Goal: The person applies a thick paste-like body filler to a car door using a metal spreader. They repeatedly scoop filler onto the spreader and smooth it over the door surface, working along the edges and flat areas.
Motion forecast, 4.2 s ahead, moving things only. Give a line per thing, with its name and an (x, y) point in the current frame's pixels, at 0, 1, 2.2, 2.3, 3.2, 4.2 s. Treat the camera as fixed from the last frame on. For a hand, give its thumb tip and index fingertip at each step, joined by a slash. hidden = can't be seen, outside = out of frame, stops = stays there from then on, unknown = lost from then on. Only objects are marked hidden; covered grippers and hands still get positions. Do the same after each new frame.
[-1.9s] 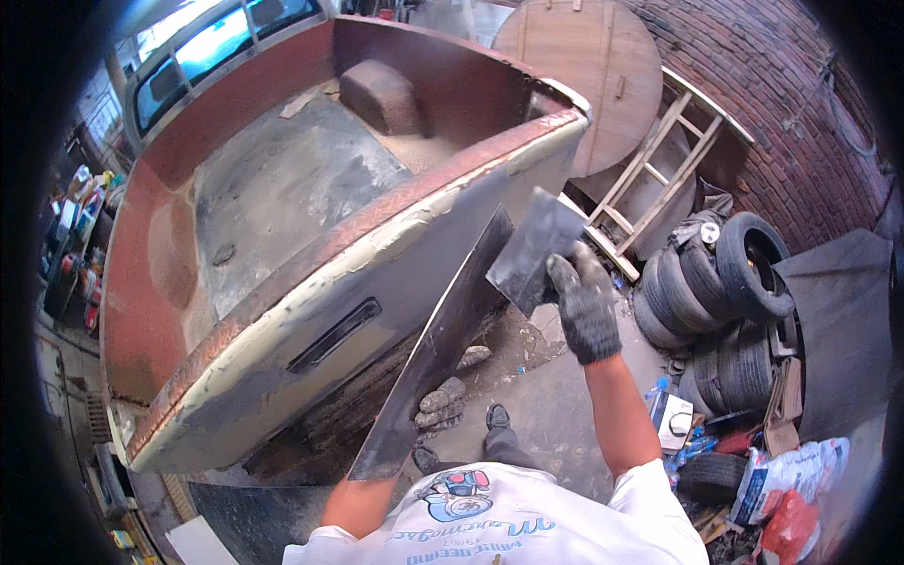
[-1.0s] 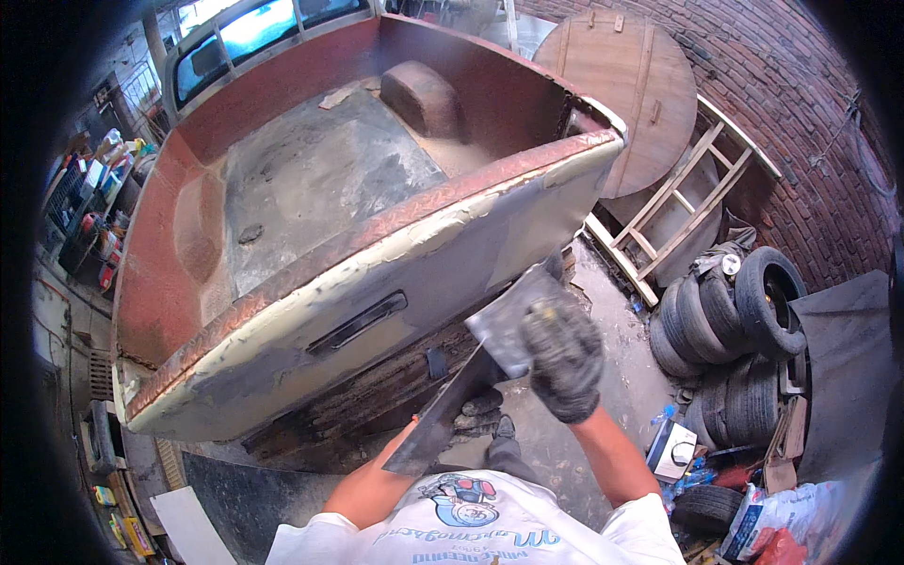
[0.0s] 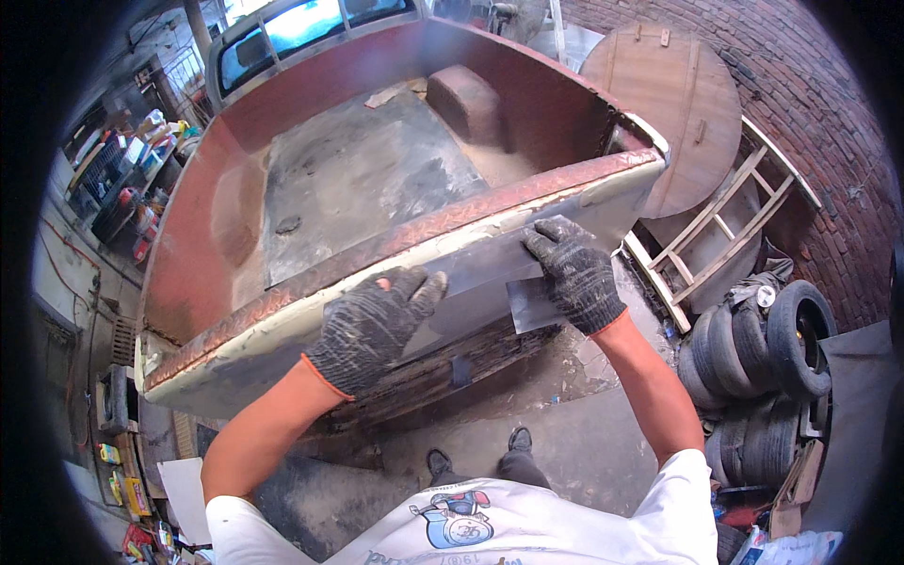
long dark metal spreader blade: (466, 277) (459, 244) (454, 295) (459, 301) (464, 287) (455, 272)
small rectangular metal spreader: (537, 302) (517, 284) hidden hidden hidden hidden
left hand: (408, 315)/(439, 279) (390, 301)/(413, 263) (414, 351)/(435, 320) (417, 358)/(439, 326) (414, 361)/(439, 329) (402, 338)/(434, 307)
right hand: (542, 262)/(533, 235) (527, 237)/(515, 225) (513, 301)/(499, 272) (515, 310)/(502, 279) (519, 299)/(509, 271) (520, 286)/(505, 250)

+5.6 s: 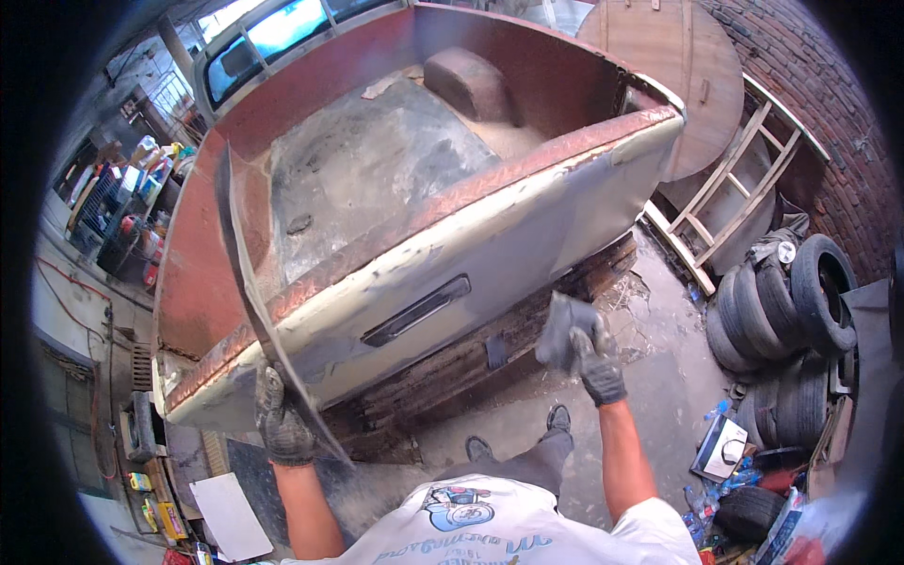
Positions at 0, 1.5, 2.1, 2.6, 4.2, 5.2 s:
long dark metal spreader blade: (254, 304) (345, 297) (343, 304) (328, 322) (301, 321) (533, 351)
small rectangular metal spreader: (565, 333) (525, 260) (558, 231) (573, 206) (487, 371) (650, 250)
left hand: (272, 375)/(277, 347) (341, 383)/(381, 366) (326, 379)/(373, 359) (313, 391)/(357, 369) (368, 381)/(351, 355) (535, 423)/(524, 409)
right hand: (573, 348)/(577, 324) (537, 292)/(522, 256) (574, 250)/(564, 222) (589, 192)/(590, 200) (502, 373)/(510, 366) (669, 270)/(669, 248)

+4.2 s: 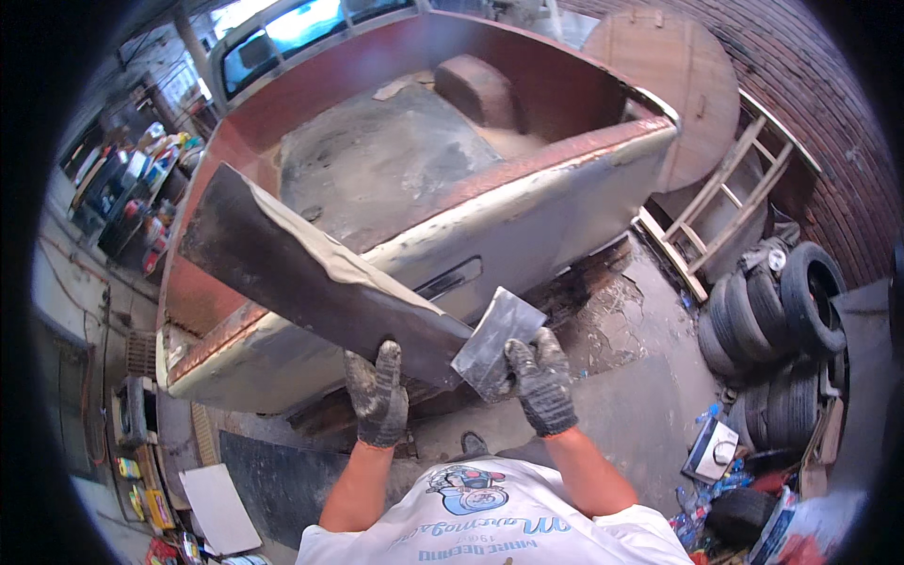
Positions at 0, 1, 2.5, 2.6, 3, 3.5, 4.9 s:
long dark metal spreader blade: (328, 287) (536, 334) (551, 442) (548, 440) (529, 434) (494, 400) (480, 392)
small rectangular metal spreader: (497, 343) (645, 240) (624, 316) (623, 314) (599, 299) (561, 280) (567, 265)
left hand: (388, 346)/(372, 322) (538, 402)/(527, 389) (565, 462)/(558, 464) (560, 463)/(553, 464) (516, 443)/(510, 452) (484, 397)/(469, 411) (467, 382)/(451, 387)
right hand: (511, 344)/(518, 340) (661, 259)/(662, 240) (631, 311)/(619, 307) (631, 310)/(620, 305) (605, 299)/(602, 298) (564, 283)/(559, 281) (565, 272)/(567, 271)

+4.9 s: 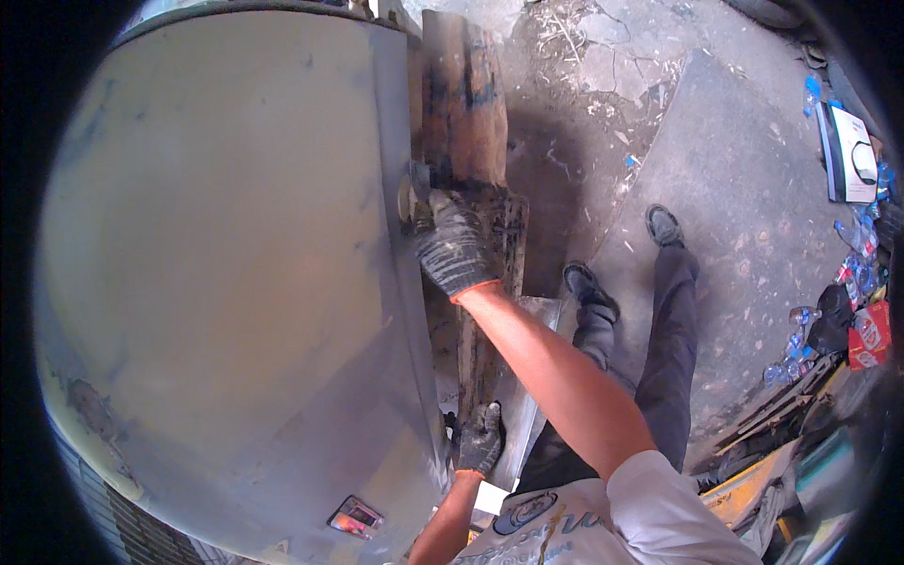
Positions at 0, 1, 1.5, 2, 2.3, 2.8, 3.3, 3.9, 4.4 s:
long dark metal spreader blade: (520, 384) (517, 381) (521, 353) (512, 348) (542, 369) (520, 340) (604, 331) (517, 186) (464, 155)
small rectangular metal spreader: (418, 195) (436, 206) (408, 249) (509, 286) (521, 291) (588, 252) (748, 466) (588, 149) (504, 121)
left hand: (492, 409)/(490, 409) (486, 405)/(484, 404) (485, 402)/(481, 391) (513, 351)/(531, 356) (552, 365)/(578, 352) (555, 415)/(584, 390) (607, 376)/(616, 338) (514, 283)/(513, 265) (470, 245)/(472, 236)
right hand: (426, 211)/(430, 196) (437, 223)/(444, 206) (419, 274)/(423, 248) (536, 302)/(510, 278) (561, 317)/(522, 311) (644, 253)/(589, 247) (722, 438)/(708, 397) (547, 113)/(554, 122) (459, 107)/(486, 111)

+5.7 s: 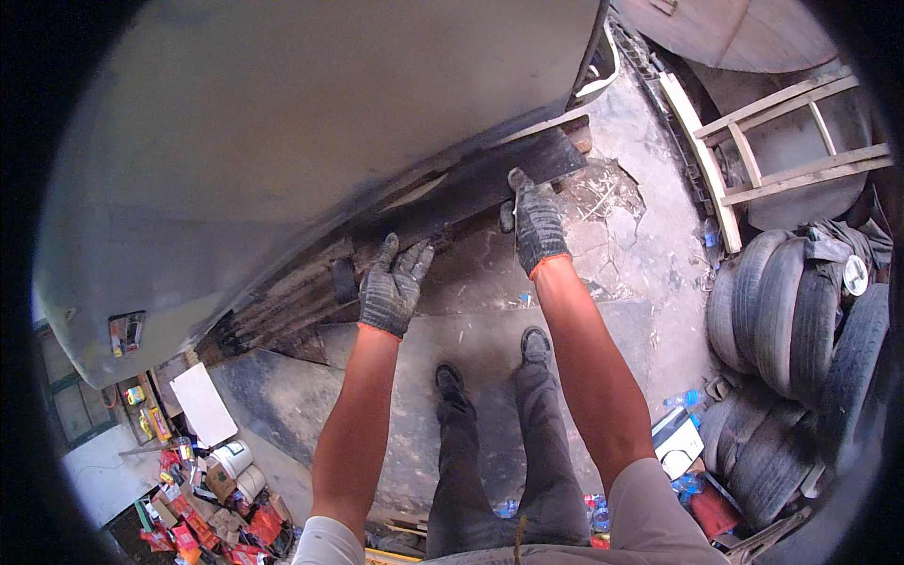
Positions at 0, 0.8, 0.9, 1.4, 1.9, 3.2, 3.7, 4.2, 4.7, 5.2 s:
long dark metal spreader blade: (469, 191) (451, 173) (452, 172) (468, 192) (443, 238) (297, 370) stops
small rectangular metal spreader: (508, 216) (485, 195) (484, 194) (506, 224) (530, 278) (418, 184) (446, 174) (424, 206) (413, 174) (420, 183)
left hand: (389, 239)/(393, 232) (370, 216)/(376, 206) (366, 216)/(373, 206) (379, 245)/(386, 239) (365, 301)/(369, 287) (240, 415)/(244, 398) (237, 414)/(236, 397) (236, 415)/(235, 398) (235, 415)/(239, 402) (239, 418)/(242, 405)
right hand: (513, 173)/(511, 189) (505, 144)/(488, 147) (502, 146)/(487, 151) (510, 181)/(502, 192) (533, 276)/(535, 242) (416, 201)/(422, 185) (439, 194)/(448, 183) (420, 221)/(429, 204) (403, 201)/(418, 174) (415, 202)/(424, 180)

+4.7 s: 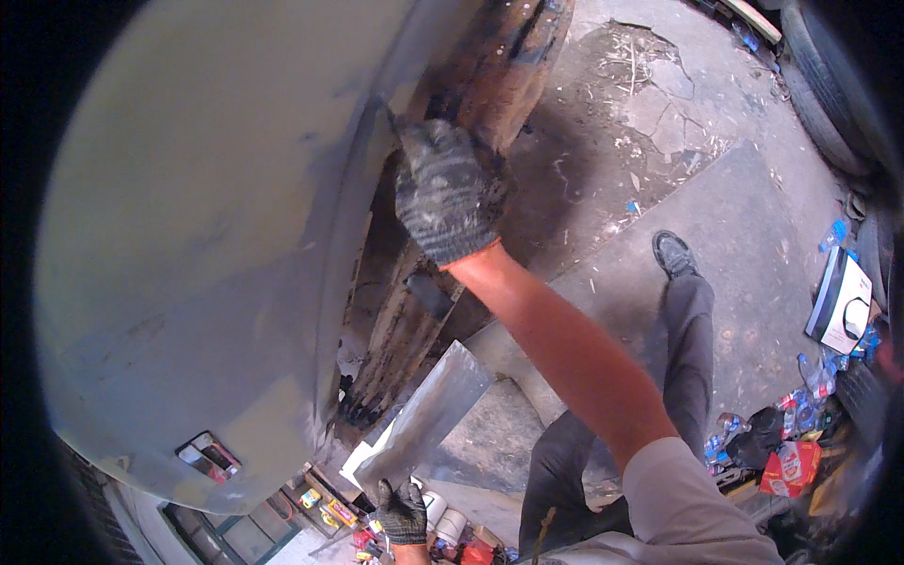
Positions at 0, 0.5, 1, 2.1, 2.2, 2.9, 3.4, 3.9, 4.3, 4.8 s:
long dark metal spreader blade: (428, 415) (432, 417) (413, 433) (346, 529) (332, 531) (355, 563) outside outside outside outside
small rectangular metal spreader: (397, 136) (411, 139) (530, 313) (302, 524) (290, 517) (295, 540) outside outside outside (400, 553)
left hand: (381, 483)/(382, 468) (386, 484)/(387, 470) (379, 501)/(380, 489) (369, 549)/(336, 516) (351, 553)/(326, 525) outside/(350, 556) outside outside outside outside
right hand: (409, 169)/(401, 131) (422, 162)/(413, 133) (556, 332)/(545, 306) (291, 530)/(288, 508) (292, 532)/(297, 515) (292, 549)/(290, 535) outside outside outside (393, 557)/(400, 545)

